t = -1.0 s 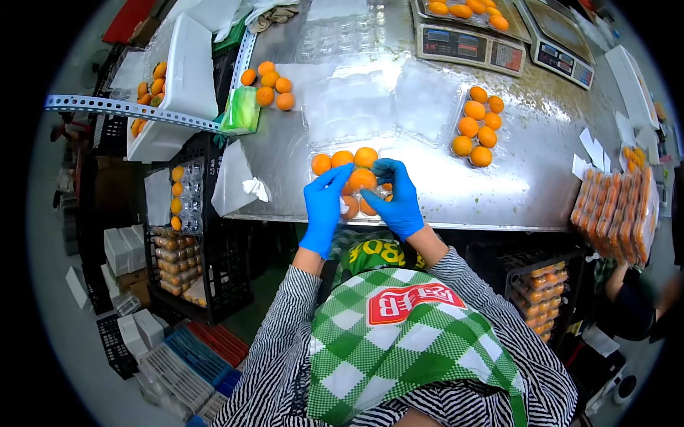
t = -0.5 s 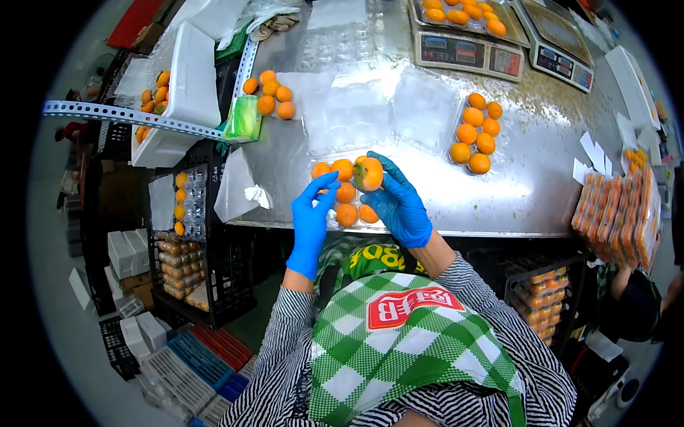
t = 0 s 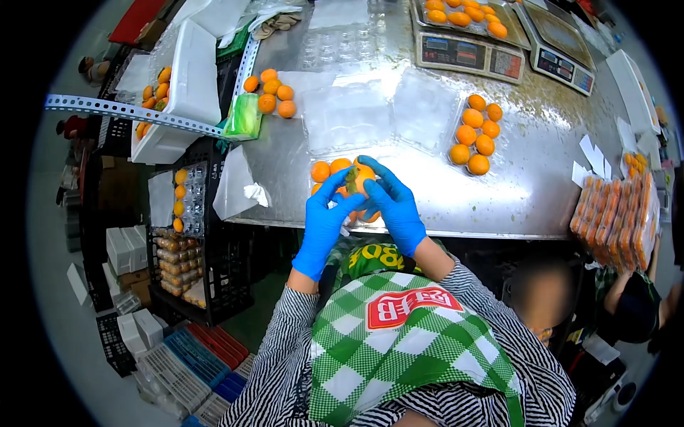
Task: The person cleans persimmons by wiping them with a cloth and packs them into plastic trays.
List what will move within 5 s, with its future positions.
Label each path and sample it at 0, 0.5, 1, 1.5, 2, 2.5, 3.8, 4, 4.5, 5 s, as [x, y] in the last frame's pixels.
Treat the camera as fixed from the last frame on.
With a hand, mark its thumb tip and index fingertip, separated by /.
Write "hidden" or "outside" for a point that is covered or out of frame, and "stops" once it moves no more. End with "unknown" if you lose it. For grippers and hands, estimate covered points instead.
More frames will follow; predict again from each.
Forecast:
orange persimmon: [360, 179] [360, 181] [365, 181] [376, 169] [388, 163] [397, 165] [441, 153] [446, 157] [469, 168] [486, 176]
small white wiping cloth: [344, 228] [343, 223] [345, 223] [349, 222] [356, 189] [370, 201] [422, 185] [424, 187] [432, 198] hidden
left hand: [356, 196]/[344, 170] [342, 183]/[353, 190] [350, 185]/[353, 165] [363, 190]/[357, 159] [385, 184]/[373, 150] [379, 163]/[385, 165] [439, 161]/[430, 139] [442, 165]/[435, 142] [443, 167]/[446, 157] [478, 183]/[473, 165]
right hand: [372, 180]/[365, 162] [366, 199]/[372, 156] [363, 202]/[375, 158] [373, 190]/[386, 150] [407, 152]/[385, 161] [398, 181]/[405, 140] [433, 174]/[447, 131] [446, 179]/[455, 137] [467, 186]/[475, 153] [474, 194]/[495, 163]

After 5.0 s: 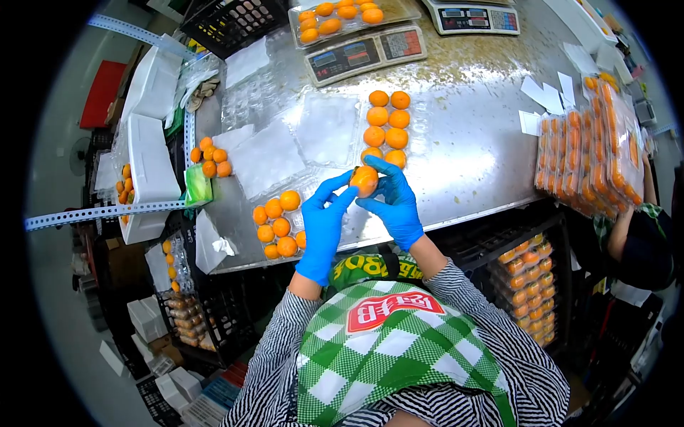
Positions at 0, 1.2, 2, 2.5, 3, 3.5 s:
orange persimmon: [364, 180] [351, 184] [327, 179] [385, 163] [422, 101] [418, 101]
small white wiping cloth: hidden hidden [318, 218] [328, 225] [310, 238] [265, 265]
left hand: [353, 192]/[349, 175] [345, 203]/[337, 171] [317, 185]/[316, 171] [332, 193]/[340, 189] [307, 208]/[318, 205] [254, 242]/[262, 238]
right hand: [358, 203]/[371, 163] [366, 173]/[357, 162] [345, 188]/[349, 152] [382, 178]/[389, 146] [421, 111]/[422, 90] [421, 110]/[417, 88]

